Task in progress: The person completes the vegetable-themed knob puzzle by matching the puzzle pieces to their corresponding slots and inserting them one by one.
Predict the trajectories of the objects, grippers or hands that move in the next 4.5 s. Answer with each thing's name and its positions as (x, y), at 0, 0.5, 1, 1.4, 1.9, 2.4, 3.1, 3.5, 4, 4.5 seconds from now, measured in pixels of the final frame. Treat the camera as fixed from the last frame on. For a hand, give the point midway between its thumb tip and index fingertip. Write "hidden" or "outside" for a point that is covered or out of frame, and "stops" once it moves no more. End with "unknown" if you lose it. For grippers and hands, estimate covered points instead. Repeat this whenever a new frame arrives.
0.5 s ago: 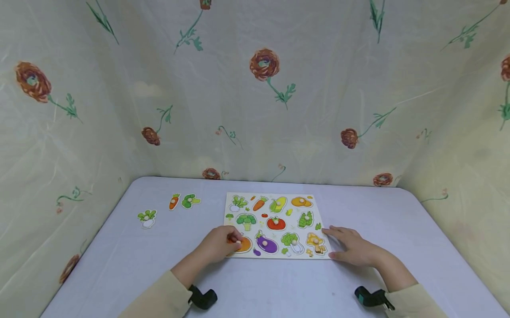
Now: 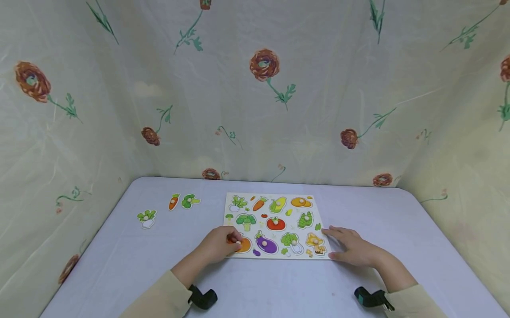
left hand: (253, 238) (252, 237) (242, 222) (231, 205) (216, 194) (208, 194) (206, 196) (206, 196) (206, 196) (210, 195)

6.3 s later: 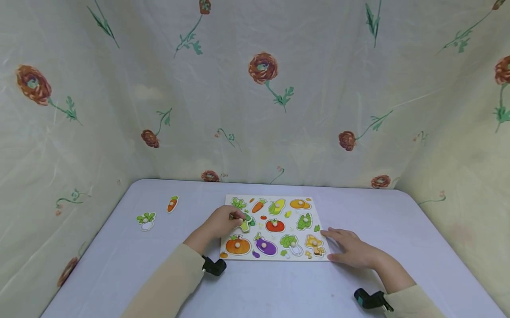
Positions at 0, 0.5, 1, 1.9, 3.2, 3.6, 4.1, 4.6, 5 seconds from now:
left hand: (255, 216) (257, 216) (257, 217) (258, 217) (235, 208) (221, 203) (202, 193) (191, 193) (189, 196)

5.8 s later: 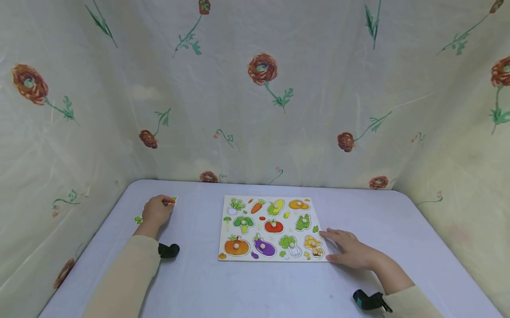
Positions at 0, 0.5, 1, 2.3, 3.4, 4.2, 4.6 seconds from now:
orange carrot puzzle piece: (171, 202) (171, 203) (173, 203) (191, 207) (225, 208) (243, 207) (250, 207)
left hand: (187, 200) (187, 201) (188, 202) (206, 206) (237, 206) (255, 206) (260, 204)

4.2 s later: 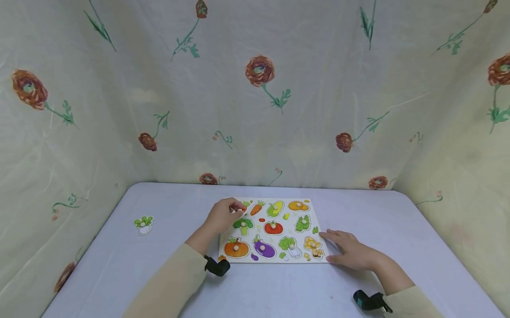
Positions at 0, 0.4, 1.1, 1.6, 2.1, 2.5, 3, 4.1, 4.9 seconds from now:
orange carrot puzzle piece: (242, 208) (249, 208) (257, 208) stops
left hand: (255, 207) (260, 206) (266, 206) (266, 205) (267, 205) (266, 205) (263, 204) (241, 197) (207, 201)

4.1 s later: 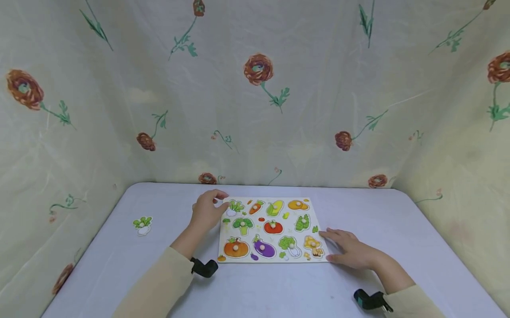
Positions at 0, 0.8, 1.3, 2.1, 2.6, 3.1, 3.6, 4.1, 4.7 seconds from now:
white radish puzzle piece with green leaves: (143, 225) (143, 225) (143, 225) (143, 225) (144, 225) (144, 225) (146, 225) (152, 221) (171, 208)
left hand: (240, 197) (206, 201) (178, 206) (162, 218) (162, 219) (161, 219) (162, 220) (167, 217) (188, 204)

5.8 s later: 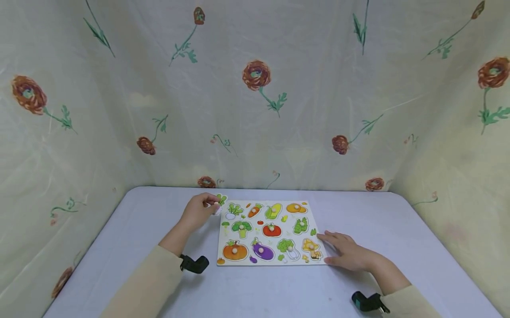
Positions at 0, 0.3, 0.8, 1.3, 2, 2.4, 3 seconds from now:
white radish puzzle piece with green leaves: (218, 203) (227, 207) (232, 210) stops
left hand: (232, 200) (240, 202) (245, 205) stops

